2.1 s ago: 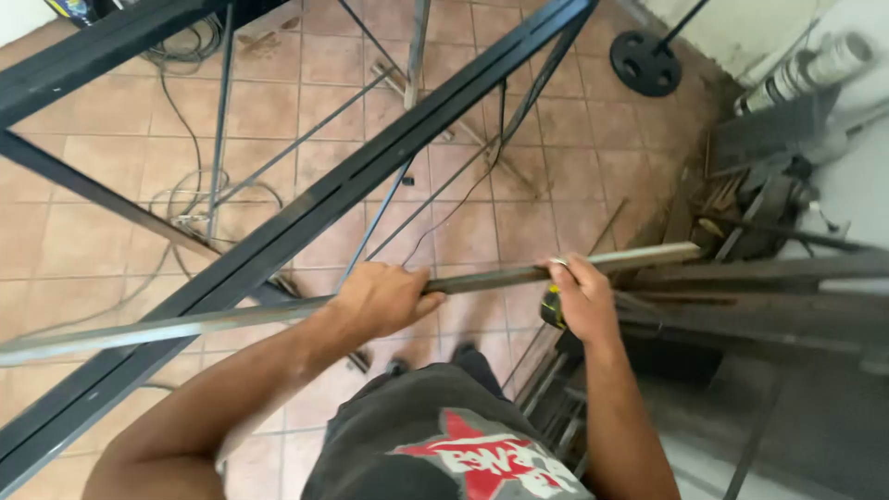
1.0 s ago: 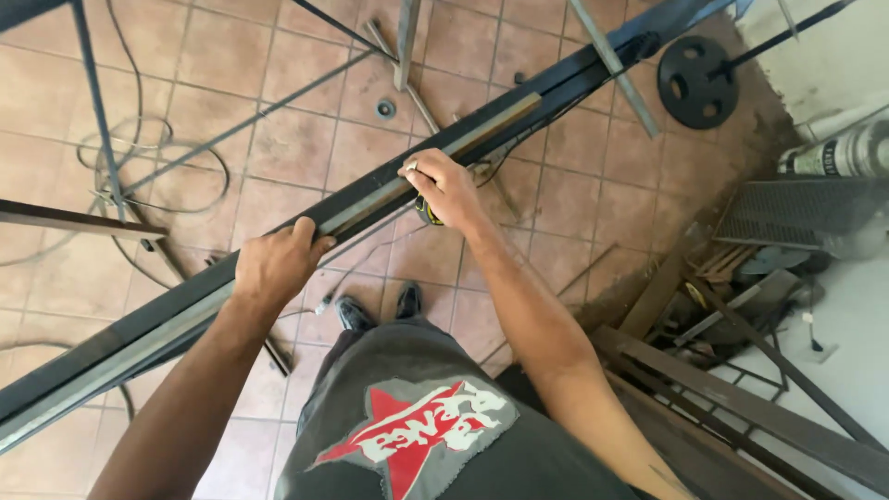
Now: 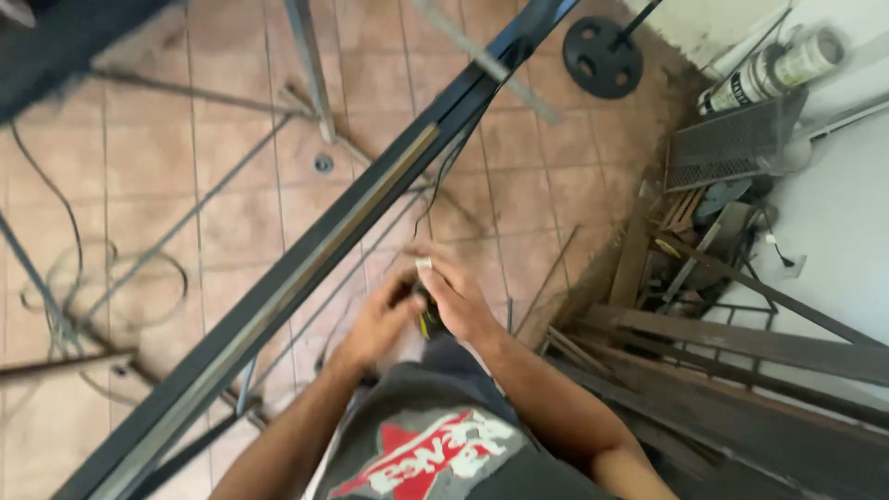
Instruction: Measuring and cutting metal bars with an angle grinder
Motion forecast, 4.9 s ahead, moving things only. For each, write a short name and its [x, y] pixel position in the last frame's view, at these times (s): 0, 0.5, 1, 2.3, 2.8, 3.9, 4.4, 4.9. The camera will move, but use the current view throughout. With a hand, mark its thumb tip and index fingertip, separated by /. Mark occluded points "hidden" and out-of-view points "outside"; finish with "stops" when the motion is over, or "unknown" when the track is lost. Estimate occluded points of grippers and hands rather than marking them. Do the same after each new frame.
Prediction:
yellow and black tape measure: [428, 314] [558, 250] [561, 157] [379, 257] [381, 241] [375, 241] [368, 255] [279, 327]
thin pointed metal scriber rod: outside outside outside [593, 35] [544, 117] [532, 126] [528, 127] [514, 121]
left hand: [427, 299]/[428, 268] [554, 235]/[561, 233] [572, 127]/[571, 133] [379, 214]/[373, 216] [381, 199]/[377, 213] [376, 200]/[375, 213] [366, 210]/[359, 222] [283, 306]/[269, 316]
right hand: [422, 263]/[406, 256] [666, 125]/[638, 134] [669, 29]/[661, 30] [554, 45]/[523, 70] [476, 77]/[465, 97] [463, 84]/[457, 106] [469, 84]/[456, 106] [425, 154]/[418, 154]

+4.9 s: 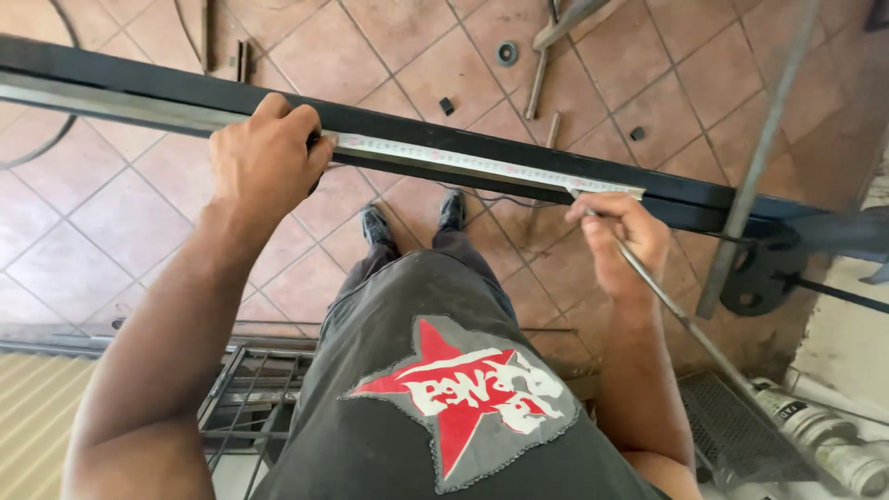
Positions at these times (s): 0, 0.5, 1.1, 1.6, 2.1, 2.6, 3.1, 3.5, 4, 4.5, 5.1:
yellow and black tape measure: [303, 156] [179, 129] [151, 116] [155, 112] [167, 106] [162, 105] [163, 104] [166, 106] [160, 102] [162, 102] [170, 104]
thin pointed metal scriber rod: [681, 317] [567, 303] [428, 264] [259, 263] [272, 246] [267, 240] [266, 241] [258, 236] [246, 245] [243, 233] [239, 240]
left hand: [327, 146]/[308, 136] [206, 118]/[178, 118] [183, 115]/[141, 112] [170, 101]/[136, 107] [176, 95]/[142, 100] [175, 99]/[139, 98] [176, 101]/[138, 97] [179, 100]/[141, 98] [158, 90]/[132, 99] [164, 94]/[135, 96] [179, 100]/[144, 95]
right hand: [581, 215]/[578, 204] [460, 219]/[457, 214] [307, 179]/[311, 169] [191, 143]/[195, 153] [209, 125]/[208, 138] [196, 125]/[207, 135] [209, 125]/[211, 136] [209, 128]/[213, 139] [215, 132]/[218, 152] [207, 125]/[211, 140] [184, 129]/[200, 138]

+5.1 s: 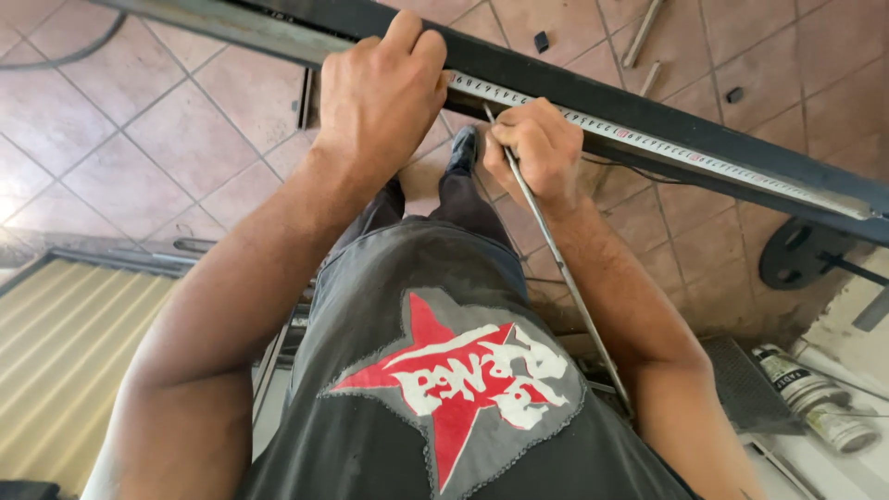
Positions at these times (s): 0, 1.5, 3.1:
yellow and black tape measure: [439, 81] [440, 289] outside
thin pointed metal scriber rod: [561, 264] [558, 367] outside
left hand: [443, 74]/[420, 70] [456, 242]/[464, 246] outside
right hand: [490, 127]/[502, 138] [474, 268]/[461, 237] outside

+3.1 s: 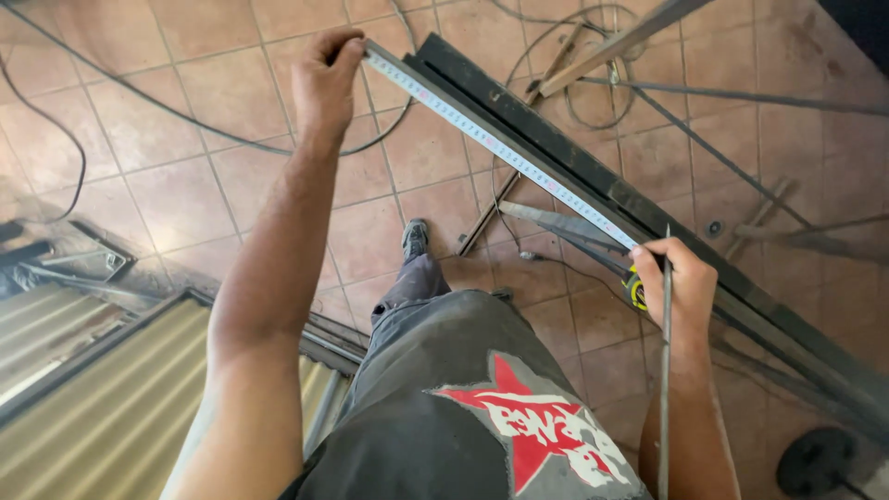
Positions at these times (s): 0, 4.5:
yellow and black tape measure: [640, 289] [696, 289]
thin pointed metal scriber rod: [665, 364] [667, 406]
left hand: [356, 43]/[361, 32] [669, 259]/[671, 261]
right hand: [637, 249]/[638, 257] [668, 295]/[674, 299]

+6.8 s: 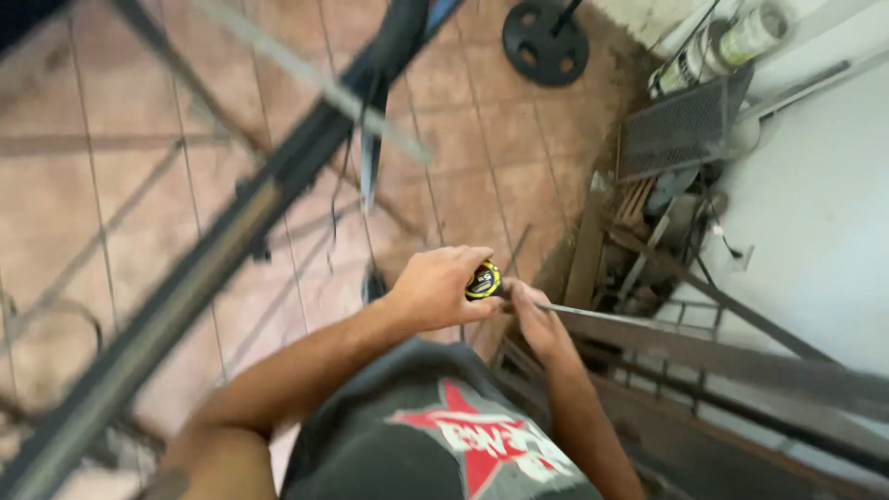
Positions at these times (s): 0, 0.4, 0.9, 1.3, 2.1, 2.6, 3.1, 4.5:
long square steel tube: [146, 354] [146, 354] [146, 354] [146, 354] [146, 354] [111, 368] [175, 394] [142, 431]
yellow and black tape measure: [482, 281] outside outside outside hidden hidden hidden hidden
thin pointed metal scriber rod: [590, 314] [614, 84] [613, 38] [575, 85] [416, 277] [148, 444] [146, 422] [104, 417]
triangular metal set square: hidden outside outside outside [357, 421] outside outside outside
left hand: [493, 307]/[490, 254] [555, 27]/outside outside outside [410, 430]/[389, 449] outside outside outside
right hand: [512, 278]/[487, 285] [566, 151]/[549, 159] [606, 89]/[595, 105] outside/[612, 25] [321, 327]/[335, 338] [88, 476]/[55, 434] [105, 428]/[110, 403] [73, 416]/[56, 406]

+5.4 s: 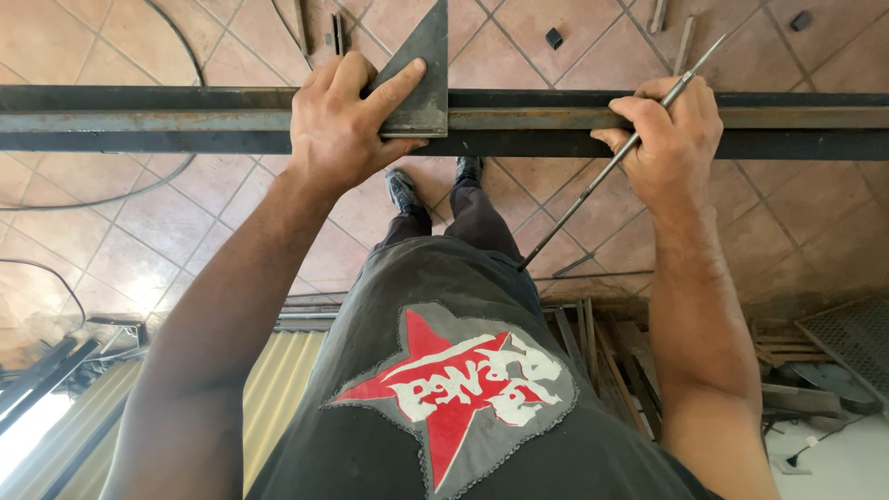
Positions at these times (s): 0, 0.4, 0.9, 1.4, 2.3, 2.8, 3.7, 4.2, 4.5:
long square steel tube: [458, 119] [458, 119] [457, 119] [456, 119] [449, 112] [449, 112] [449, 112] [435, 116] [246, 112]
thin pointed metal scriber rod: [621, 153] [624, 152] [624, 152] [624, 153] [571, 266] [566, 252] [585, 292] [531, 181] [540, 175]
triangular metal set square: [424, 86] [425, 87] [423, 88] [426, 87] [423, 84] [423, 86] [417, 77] [388, 76] [74, 66]
left hand: [426, 134]/[417, 63] [426, 135]/[419, 63] [425, 132]/[414, 63] [422, 137]/[419, 63] [428, 123]/[417, 63] [423, 122]/[417, 64] [417, 121]/[409, 55] [394, 129]/[373, 53] [148, 117]/[25, 45]
right hand: [590, 116]/[618, 104] [587, 121]/[618, 104] [585, 120]/[616, 103] [582, 123]/[619, 102] [481, 159]/[478, 152] [480, 186]/[473, 200] [490, 199]/[474, 203] [482, 123]/[507, 107] [501, 128]/[513, 106]

